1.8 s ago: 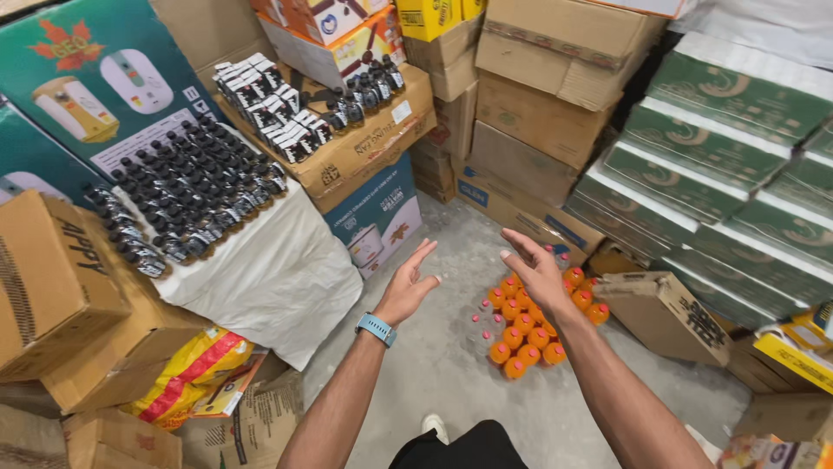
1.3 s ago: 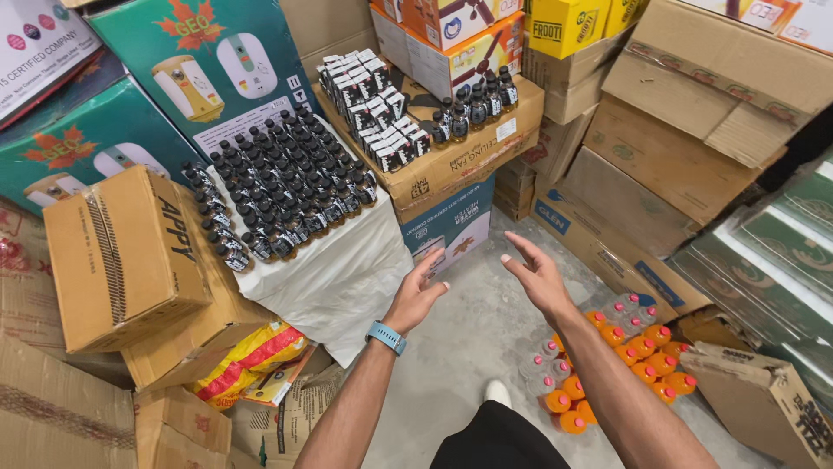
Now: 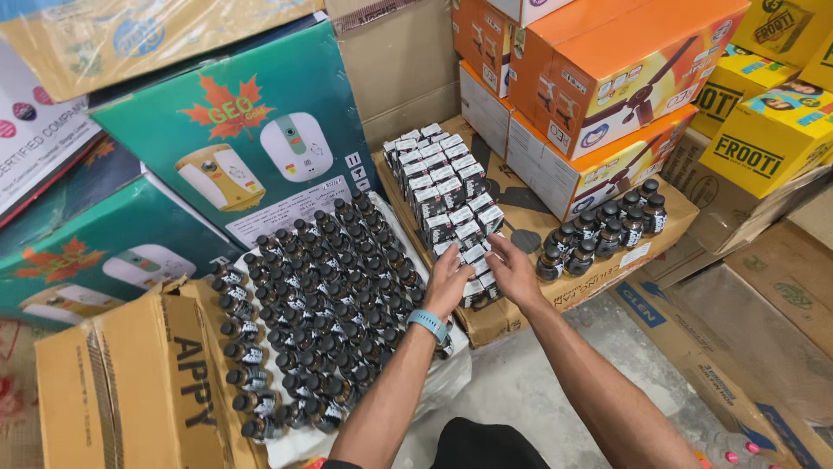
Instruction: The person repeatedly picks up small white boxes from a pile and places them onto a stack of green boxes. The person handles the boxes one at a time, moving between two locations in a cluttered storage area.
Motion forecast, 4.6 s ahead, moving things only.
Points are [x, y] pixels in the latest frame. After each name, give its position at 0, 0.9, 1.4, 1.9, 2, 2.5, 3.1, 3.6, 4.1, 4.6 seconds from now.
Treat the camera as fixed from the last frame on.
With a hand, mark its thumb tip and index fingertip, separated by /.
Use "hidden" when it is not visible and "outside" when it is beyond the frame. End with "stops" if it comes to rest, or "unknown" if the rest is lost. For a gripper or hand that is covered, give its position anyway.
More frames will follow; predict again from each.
small black-and-white drink carton: [469, 234] [513, 256] [657, 384] outside outside outside outside hidden hidden hidden
left hand: [473, 270]/[456, 243] [496, 274]/[501, 247] [634, 396]/[651, 367] outside outside outside outside unknown
right hand: [487, 256]/[490, 232] [514, 271]/[534, 255] [654, 407]/[685, 390] outside outside outside unknown

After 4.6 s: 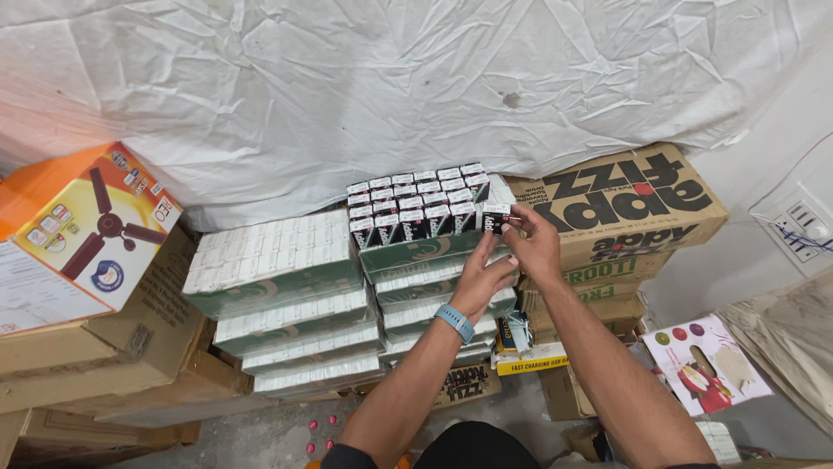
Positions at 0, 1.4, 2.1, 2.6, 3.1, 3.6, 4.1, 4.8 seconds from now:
small black-and-white drink carton: [495, 218] [492, 194] stops
left hand: [518, 260]/[489, 230] [479, 384]/[469, 334] outside outside outside outside outside outside
right hand: [505, 229]/[512, 206] [539, 349]/[525, 322] outside outside outside outside outside outside

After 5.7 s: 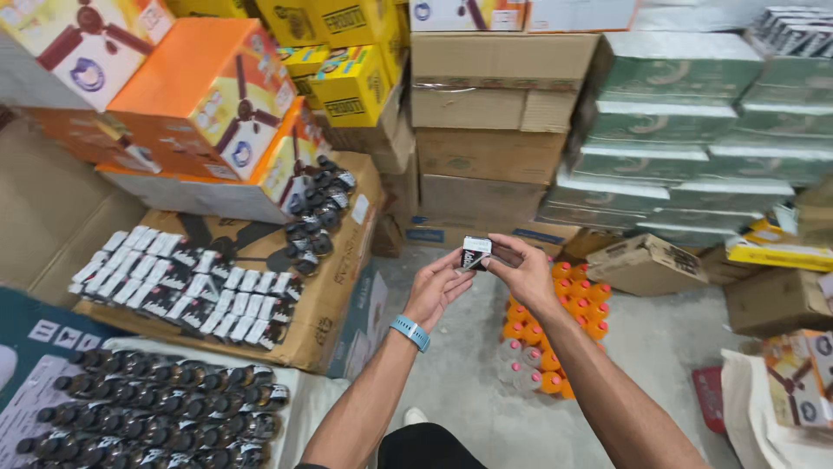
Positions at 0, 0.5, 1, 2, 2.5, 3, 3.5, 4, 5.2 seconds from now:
small black-and-white drink carton: [475, 253] [731, 344] outside outside outside outside stops
left hand: [460, 275]/[461, 247] [708, 372]/[707, 330] outside outside outside outside outside outside outside
right hand: [482, 264]/[490, 234] [733, 358]/[753, 327] outside outside outside outside outside outside outside

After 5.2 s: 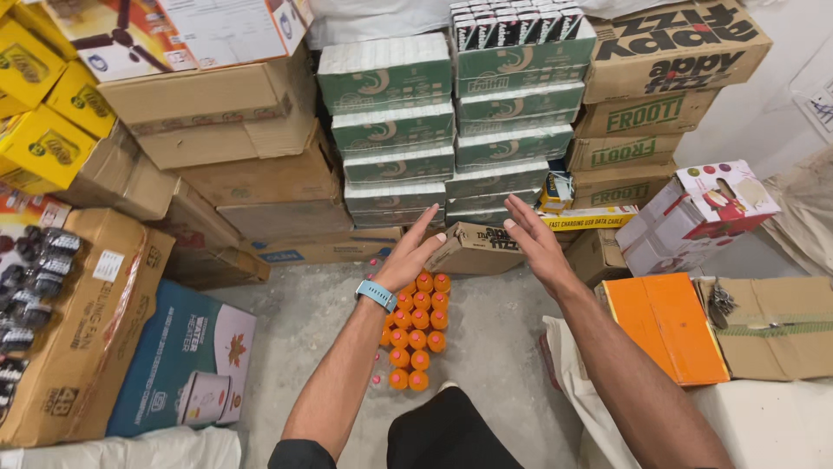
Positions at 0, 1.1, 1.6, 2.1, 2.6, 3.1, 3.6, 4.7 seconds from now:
left hand: [444, 238]/[437, 206] outside/[68, 453] outside outside outside outside outside outside
right hand: [506, 226]/[510, 196] [169, 395]/[163, 367] [13, 444]/[4, 415] outside outside outside outside outside

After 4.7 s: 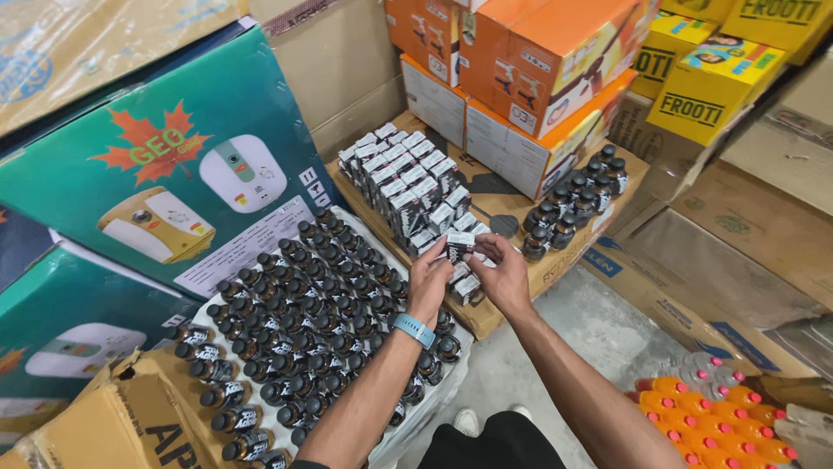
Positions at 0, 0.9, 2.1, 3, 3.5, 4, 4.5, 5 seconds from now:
small black-and-white drink carton: [459, 245] outside outside outside outside outside outside outside
left hand: [450, 270]/[444, 242] outside outside outside outside outside outside outside
right hand: [465, 259]/[477, 235] outside outside outside outside outside outside outside

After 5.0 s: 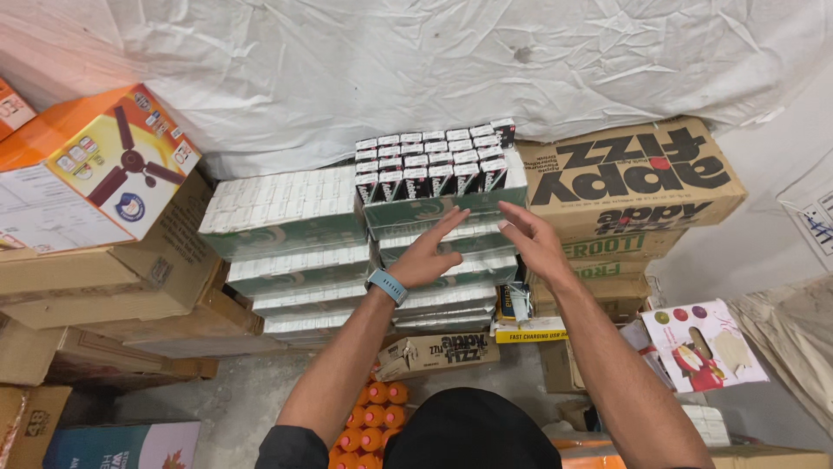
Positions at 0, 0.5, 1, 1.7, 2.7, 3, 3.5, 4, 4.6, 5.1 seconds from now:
left hand: [459, 263]/[470, 213] [380, 386]/[392, 331] outside/[285, 456] outside outside outside outside outside outside outside
right hand: [500, 225]/[498, 201] [440, 360]/[444, 324] outside/[360, 457] outside outside outside outside outside outside outside

